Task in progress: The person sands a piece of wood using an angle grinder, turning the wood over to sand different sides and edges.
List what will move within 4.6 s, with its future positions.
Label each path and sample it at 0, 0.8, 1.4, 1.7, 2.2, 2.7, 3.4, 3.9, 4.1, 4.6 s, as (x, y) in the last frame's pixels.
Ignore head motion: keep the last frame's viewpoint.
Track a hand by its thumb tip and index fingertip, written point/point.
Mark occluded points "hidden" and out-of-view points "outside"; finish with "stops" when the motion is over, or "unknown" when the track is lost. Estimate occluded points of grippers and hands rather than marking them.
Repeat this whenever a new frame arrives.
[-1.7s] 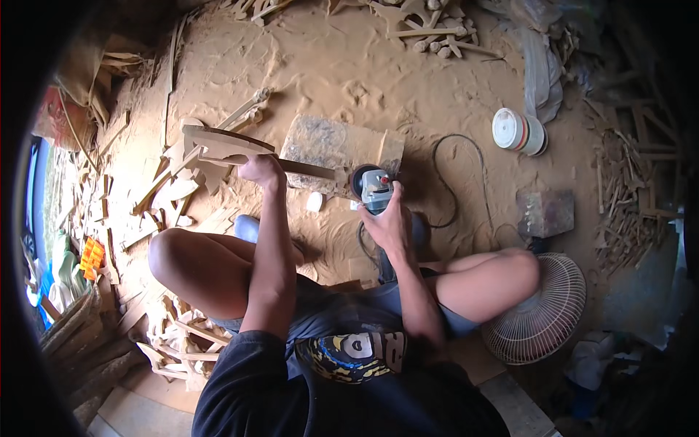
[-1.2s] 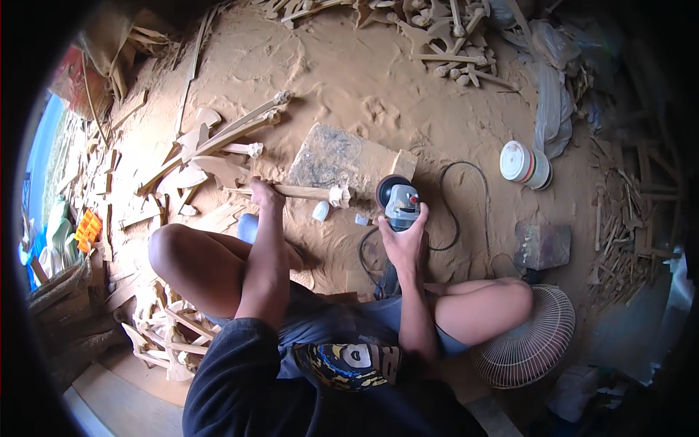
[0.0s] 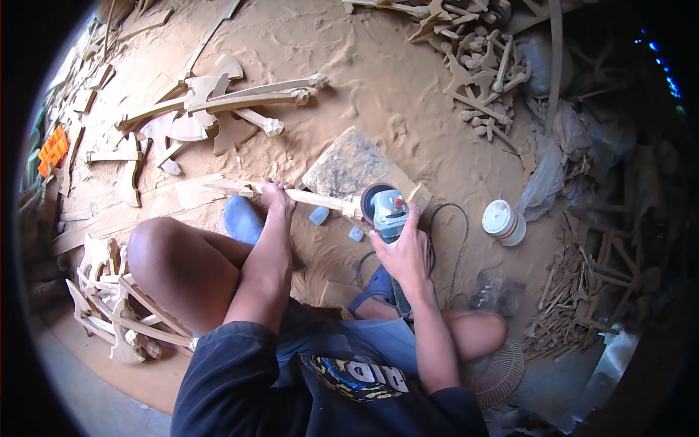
carved wooden axe: (278, 193) (276, 187) (300, 170) (299, 149) (291, 136) (271, 143) (267, 140) (263, 146) (264, 147) (271, 155)
angle grinder: (394, 235) (403, 236) (431, 246) (442, 253) (438, 254) (414, 267) (404, 273) (401, 271) (413, 270) (408, 276)
left hand: (267, 178)/(272, 183) (266, 172)/(271, 178) (292, 162)/(298, 160) (293, 149)/(304, 144) (305, 136)/(301, 156) (312, 155)/(307, 164) (316, 157)/(308, 160) (306, 157)/(300, 159) (303, 154)/(300, 164) (308, 159)/(303, 173)
right hand: (376, 234)/(409, 203) (382, 237)/(420, 213) (419, 238)/(453, 224) (431, 244)/(462, 230) (427, 248)/(461, 229) (392, 273)/(434, 237) (381, 278)/(428, 242) (378, 280)/(420, 242) (389, 273)/(436, 242) (385, 281)/(433, 249)

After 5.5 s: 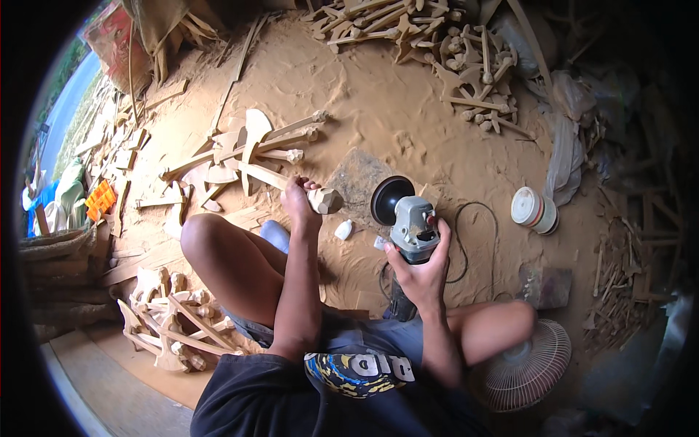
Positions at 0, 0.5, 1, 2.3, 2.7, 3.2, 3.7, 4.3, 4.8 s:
carved wooden axe: (275, 179) (297, 185) (297, 180) (273, 168) (272, 162) (283, 171) (288, 189) stops
angle grinder: (413, 243) (402, 247) (393, 248) (395, 257) (395, 256) (416, 251) (388, 256) (395, 253) (396, 254)
left hand: (297, 172)/(299, 179) (312, 180)/(314, 182) (323, 183)/(327, 186) (294, 166)/(293, 173) (296, 163)/(293, 168) (294, 165)/(289, 181) (308, 178)/(307, 185) stops
right hand: (389, 248)/(433, 217) (378, 254)/(422, 217) (368, 257)/(413, 219) (373, 270)/(412, 226) (373, 267)/(413, 224) (392, 254)/(435, 219) (366, 268)/(403, 224) (371, 262)/(415, 223) (373, 262)/(415, 224)

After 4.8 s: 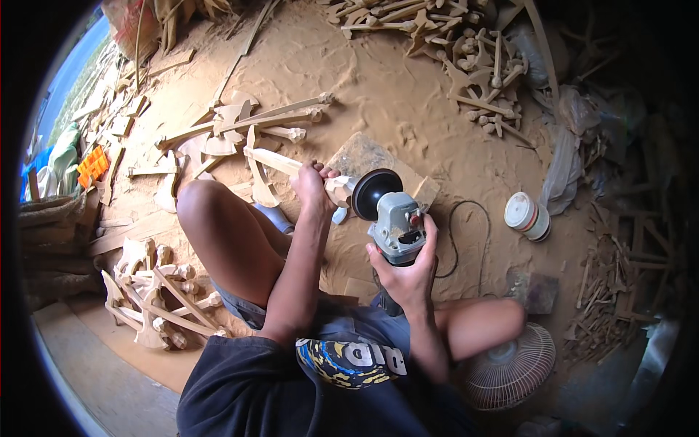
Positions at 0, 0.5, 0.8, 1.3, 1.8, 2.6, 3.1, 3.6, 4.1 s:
carved wooden axe: (287, 166) (289, 169) (278, 136) (316, 153) (302, 144) (293, 152) stops
angle grinder: (398, 240) (395, 241) (430, 235) (439, 236) (429, 234) (392, 238) stops
left hand: (314, 160)/(313, 166) (310, 160)/(310, 165) (307, 159)/(297, 162) (334, 161)/(338, 167) (317, 144)/(317, 157) (320, 160)/(325, 167) stops
right hand: (374, 247)/(419, 212) (369, 250)/(414, 213) (406, 234)/(453, 212) (418, 235)/(467, 213) (406, 234)/(449, 209) (368, 246)/(411, 211) (370, 242)/(414, 209) stops

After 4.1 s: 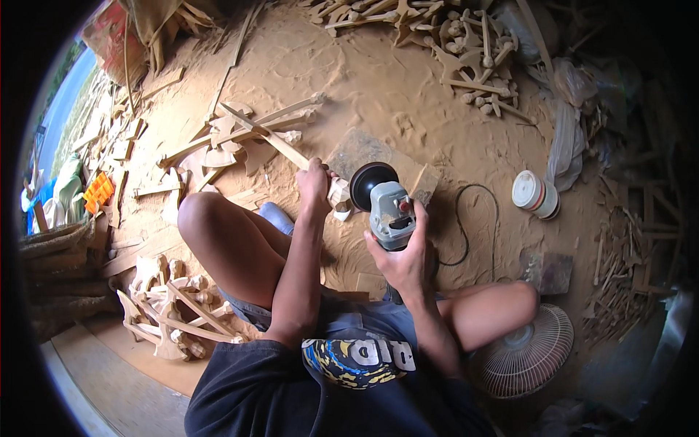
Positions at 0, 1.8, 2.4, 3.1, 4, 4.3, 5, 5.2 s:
carved wooden axe: (288, 152) (338, 120) (401, 186) (384, 191) stops
angle grinder: (392, 228) (526, 231) (508, 227) (383, 211) (381, 212) (398, 204) (402, 210) (425, 198)
left hand: (317, 159)/(323, 167) (347, 168)/(336, 165) (370, 202)/(362, 198) (334, 215)/(327, 212) (336, 207)/(334, 219) stops
right hand: (370, 235)/(414, 199) (559, 216)/(543, 203) (529, 207)/(526, 202) (370, 219)/(387, 180) (369, 220)/(389, 184) (386, 207)/(411, 177) (390, 213)/(414, 185) (413, 196)/(438, 175)

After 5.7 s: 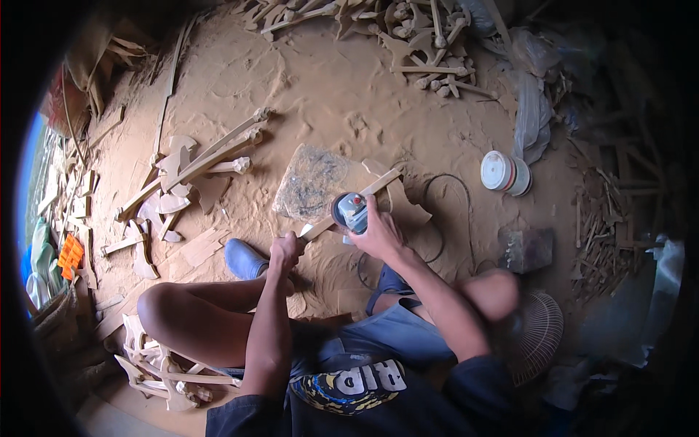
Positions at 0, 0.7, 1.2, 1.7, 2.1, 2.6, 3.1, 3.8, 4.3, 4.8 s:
carved wooden axe: (349, 206) (347, 205) (337, 203) (334, 200) (350, 200) (368, 204) (343, 214) (352, 212) (346, 213) (345, 212)
angle grinder: (364, 223) (408, 192) (392, 203) (398, 188) (439, 197) (501, 214) (357, 226) (337, 248) (381, 219) (385, 213)
left hand: (294, 238)/(299, 247) (287, 234)/(296, 250) (280, 233)/(288, 251) (275, 232)/(285, 247) (309, 246)/(309, 228) (314, 242)/(324, 252) (287, 240)/(301, 249) (307, 244)/(303, 249) (291, 240)/(303, 253) (286, 241)/(298, 253)
right hand: (354, 232)/(370, 196) (393, 186)/(420, 167) (382, 200)/(405, 173) (388, 184)/(412, 163) (440, 168)/(445, 169) (535, 192)/(516, 178) (345, 238)/(362, 196) (329, 259)/(335, 221) (369, 221)/(389, 187) (374, 216)/(394, 182)

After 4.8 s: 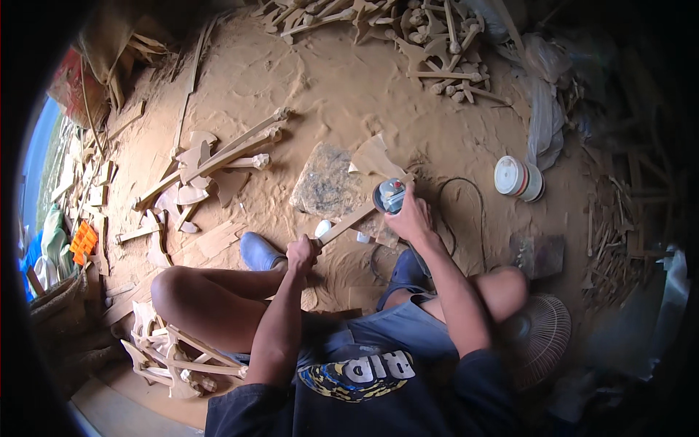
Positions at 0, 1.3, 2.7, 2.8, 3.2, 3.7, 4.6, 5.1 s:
carved wooden axe: (363, 211) (358, 210) (362, 204) (365, 210) (363, 221) (349, 211) (321, 165) (318, 173)
angle grinder: (401, 211) (404, 205) (517, 229) (520, 232) (507, 225) (496, 222) (430, 226) (380, 249)
left hand: (304, 235)/(315, 248) (299, 237)/(311, 248) (375, 211)/(366, 208) (378, 207)/(373, 212) (322, 175)/(370, 188) (375, 169)/(373, 176) (332, 195)/(328, 179) (328, 190)/(329, 193)
right hand: (390, 213)/(410, 182) (392, 209)/(415, 178) (553, 220)/(535, 200) (555, 225)/(536, 206) (542, 210)/(524, 189) (531, 205)/(513, 187) (411, 220)/(444, 188) (357, 249)/(376, 202)

